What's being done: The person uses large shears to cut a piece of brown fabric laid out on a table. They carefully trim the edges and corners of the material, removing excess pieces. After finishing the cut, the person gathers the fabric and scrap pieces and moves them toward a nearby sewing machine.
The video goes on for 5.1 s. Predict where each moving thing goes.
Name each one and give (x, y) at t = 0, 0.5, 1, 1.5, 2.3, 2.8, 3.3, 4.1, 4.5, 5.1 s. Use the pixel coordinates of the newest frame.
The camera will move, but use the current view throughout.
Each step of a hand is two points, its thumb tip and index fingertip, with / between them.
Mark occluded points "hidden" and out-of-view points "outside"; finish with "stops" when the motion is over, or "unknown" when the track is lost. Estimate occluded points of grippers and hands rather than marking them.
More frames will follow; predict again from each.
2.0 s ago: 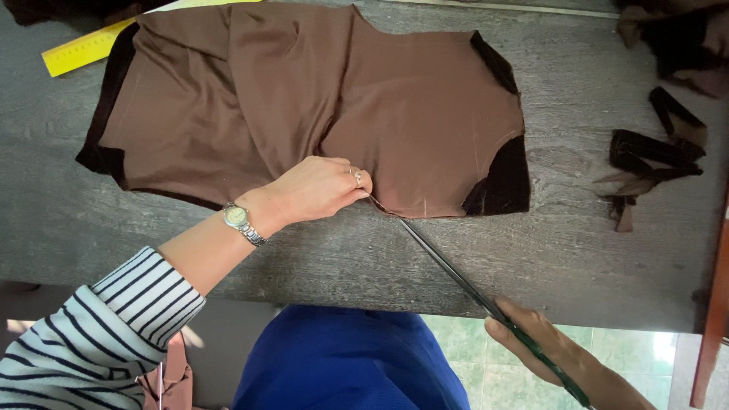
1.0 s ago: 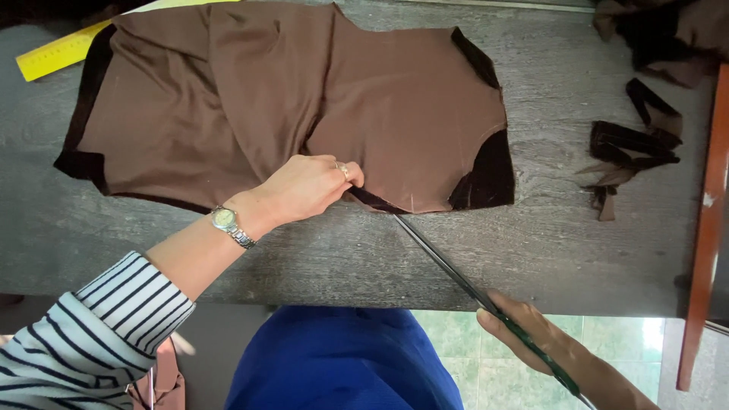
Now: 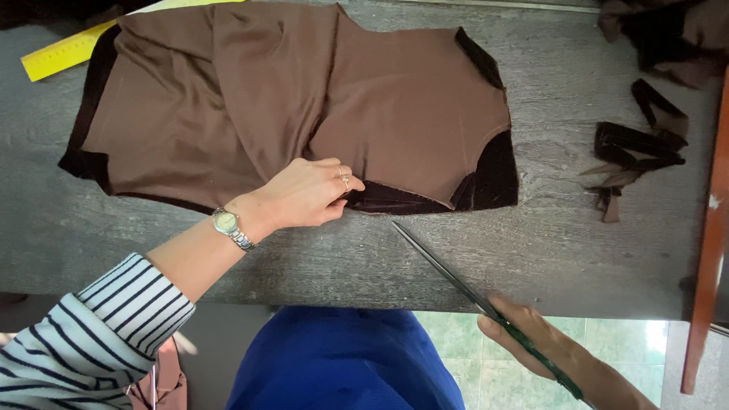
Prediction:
large green-handled shears: (487, 309) (490, 304) (482, 307) (481, 297) (471, 283) (468, 280) (474, 289) (442, 253) stops
left hand: (341, 200)/(359, 190) (357, 219)/(357, 188) (349, 193)/(347, 199) (352, 179)/(345, 181) (345, 120)/(358, 127) (375, 171)/(374, 169) (375, 185)/(359, 179) (367, 173)/(356, 198) (378, 181)/(374, 198) (377, 184)/(366, 197)
right hand: (498, 354)/(485, 312) (492, 340)/(489, 295) (503, 361)/(476, 309) (471, 308)/(486, 322) (463, 321)/(451, 289) (466, 313)/(449, 286) (492, 297)/(485, 330) (449, 257)/(443, 287) (450, 259)/(453, 292) (449, 258)/(443, 288)

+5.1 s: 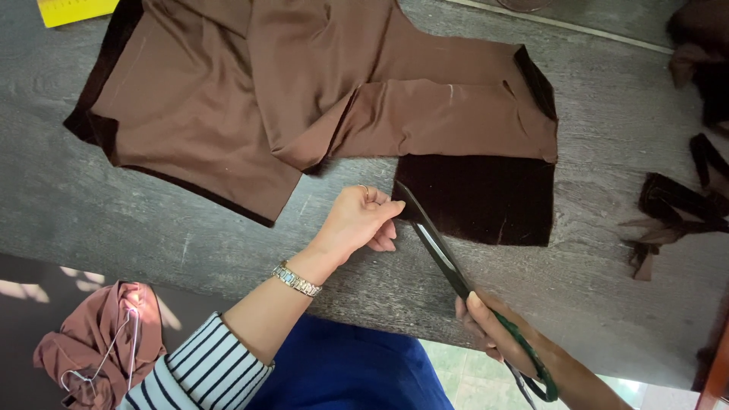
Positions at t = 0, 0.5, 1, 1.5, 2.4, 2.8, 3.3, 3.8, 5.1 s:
large green-handled shears: (460, 287) (458, 283) (457, 275) (497, 289) outside outside outside stops
brown satin and velvet garment piece: (318, 105) (318, 105) (317, 104) (319, 122) stops
small bunch of brown fabric strips: (680, 205) (680, 205) (680, 205) (680, 205) (697, 200) (699, 193) outside outside hidden
left hand: (404, 204)/(391, 216) (403, 206)/(384, 220) (403, 206)/(385, 221) (401, 212)/(381, 225) (675, 297)/outside (721, 226)/outside outside outside outside/(721, 212)
right hand: (469, 297)/(456, 325) (462, 290)/(472, 324) (453, 283)/(465, 314) (489, 306)/(500, 313) outside outside outside outside outside

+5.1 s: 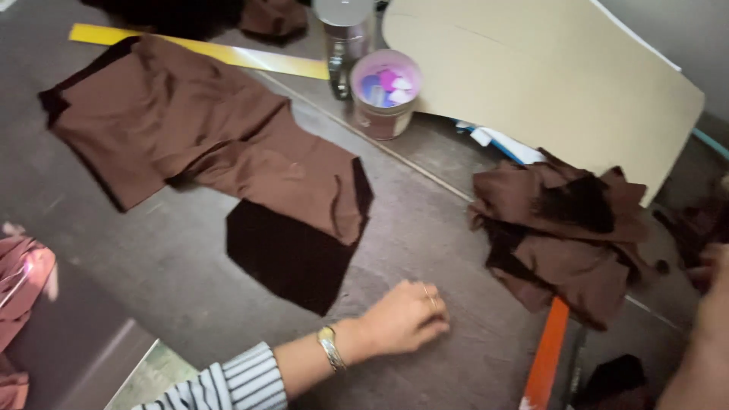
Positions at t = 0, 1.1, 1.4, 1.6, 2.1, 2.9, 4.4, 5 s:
brown satin and velvet garment piece: (222, 148) (222, 148) (237, 158) (228, 156) (255, 172) (269, 179) (162, 157) (152, 133)
left hand: (448, 327)/(441, 323) (291, 206)/(292, 195) (239, 303)/(243, 290) (239, 295)/(245, 275) (229, 292)/(240, 277) (70, 100)/(85, 87) (26, 101)/(54, 122) (7, 96)/(36, 85)
right hand: (724, 251)/(701, 249) (373, 275)/(371, 275) (374, 276)/(371, 276) (346, 263)/(365, 273) (309, 229)/(347, 253) (260, 205)/(298, 217) (74, 106)/(117, 102) (97, 113)/(164, 119)

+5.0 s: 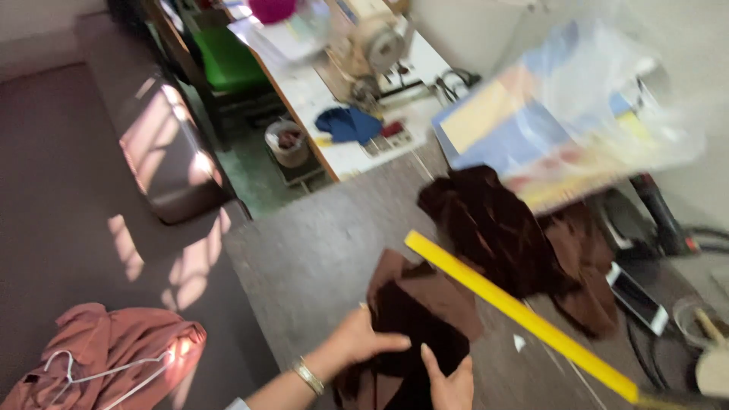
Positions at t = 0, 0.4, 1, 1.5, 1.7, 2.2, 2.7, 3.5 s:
brown satin and velvet garment piece: (412, 330) (363, 285) (313, 227) (356, 209) (370, 212) (385, 207) (415, 206) (420, 203)
small white triangular chalk piece: (518, 342) (518, 342) (518, 342) (518, 342) (518, 342) (518, 342) (518, 342) outside
left hand: (407, 343)/(397, 304) (349, 298)/(348, 281) (289, 211)/(300, 206) (349, 171)/(362, 165) (372, 176)/(382, 175) (393, 190)/(389, 183) (425, 189)/(416, 181) (417, 199)/(409, 159)
right hand: (425, 342)/(459, 353) (374, 298)/(410, 296) (369, 244)/(377, 263) (368, 278)/(375, 277) (362, 283)/(373, 284) (433, 227)/(431, 231) (546, 323)/(542, 331) outside

